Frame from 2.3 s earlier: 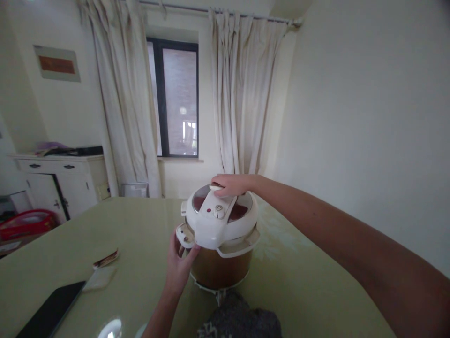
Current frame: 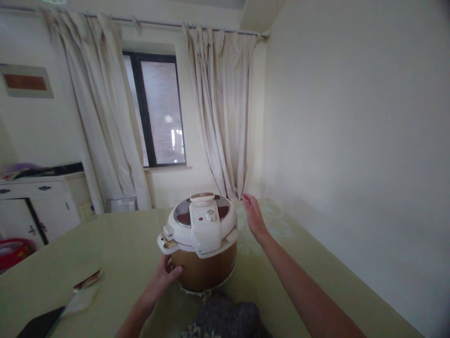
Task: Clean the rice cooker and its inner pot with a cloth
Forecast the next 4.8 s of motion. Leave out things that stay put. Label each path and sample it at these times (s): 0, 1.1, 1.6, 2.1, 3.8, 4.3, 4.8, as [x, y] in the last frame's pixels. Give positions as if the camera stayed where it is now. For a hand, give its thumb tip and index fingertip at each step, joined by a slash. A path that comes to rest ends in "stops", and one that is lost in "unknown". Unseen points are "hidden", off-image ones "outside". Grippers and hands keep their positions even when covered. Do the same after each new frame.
gold and white rice cooker body: [205, 265] [274, 241] stops
white and maroon cooker lid: [203, 217] [272, 203] stops
gray patterned cloth: [225, 318] [225, 318] [237, 321] [226, 282] [209, 306] [205, 283] [203, 288]
left hand: [180, 261]/[175, 243] [260, 241]/[245, 218] [220, 306]/[215, 292] [216, 303]/[208, 269] unknown

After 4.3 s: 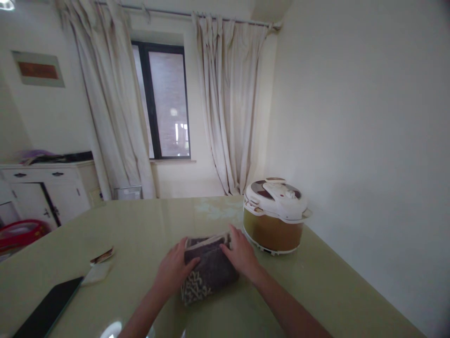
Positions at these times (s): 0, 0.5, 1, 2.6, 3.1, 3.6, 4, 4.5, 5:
gold and white rice cooker body: [274, 231] [274, 231] [274, 231] [276, 233] [247, 245] [211, 260] [213, 259] [211, 261] [212, 256]
white and maroon cooker lid: [276, 196] [276, 196] [276, 196] [278, 194] [252, 199] [214, 208] stops
gray patterned cloth: [209, 266] [206, 270] [227, 252] hidden hidden [259, 242] [260, 199] [225, 223] [231, 220]
left hand: [197, 257]/[189, 241] [199, 254]/[191, 238] [203, 245]/[189, 234] [262, 206]/[260, 217] [226, 216]/[220, 228] [177, 217]/[171, 227] [186, 250]/[172, 233] [191, 254]/[180, 234] [176, 229]/[168, 222]
right hand: [223, 247]/[223, 229] [219, 260]/[223, 243] [235, 252]/[235, 242] unknown

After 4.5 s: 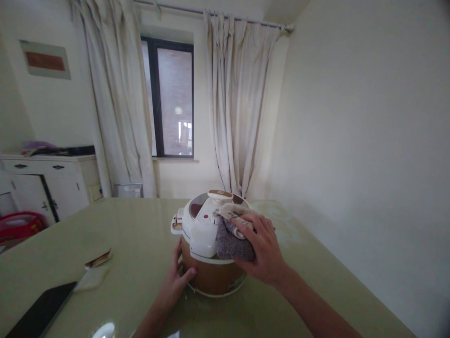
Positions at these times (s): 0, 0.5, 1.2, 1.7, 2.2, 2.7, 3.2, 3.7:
gray patterned cloth: [234, 235] [240, 231] [228, 189] [225, 230] [184, 239] [187, 212] [193, 229] [192, 200]
left hand: [194, 265]/[182, 240] [181, 238]/[172, 230] [223, 203]/[226, 206] [203, 200]/[218, 203] [181, 234]/[172, 214] [188, 189]/[191, 191] [201, 208]/[198, 209] [209, 184]/[204, 190]
right hand: [233, 255]/[233, 221] [235, 245]/[238, 218] [228, 193]/[228, 188] [221, 250]/[229, 232] [170, 239]/[171, 207] [206, 195]/[212, 195] [210, 195]/[210, 191] [210, 193]/[210, 191]

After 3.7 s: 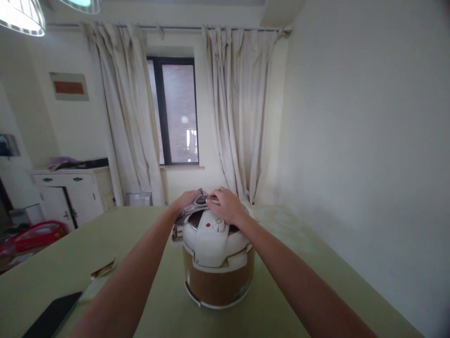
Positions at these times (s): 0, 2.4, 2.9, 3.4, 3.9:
gray patterned cloth: [191, 208] [199, 207] [185, 247] [220, 261] [232, 248]
left hand: [208, 191]/[203, 198] [224, 191]/[222, 189] [183, 242]/[186, 241] [264, 275]/[265, 263] [260, 262]/[261, 254]
right hand: [208, 201]/[209, 199] [215, 187]/[212, 192] [208, 194]/[211, 197] [204, 197]/[209, 201] [226, 197]/[226, 187]

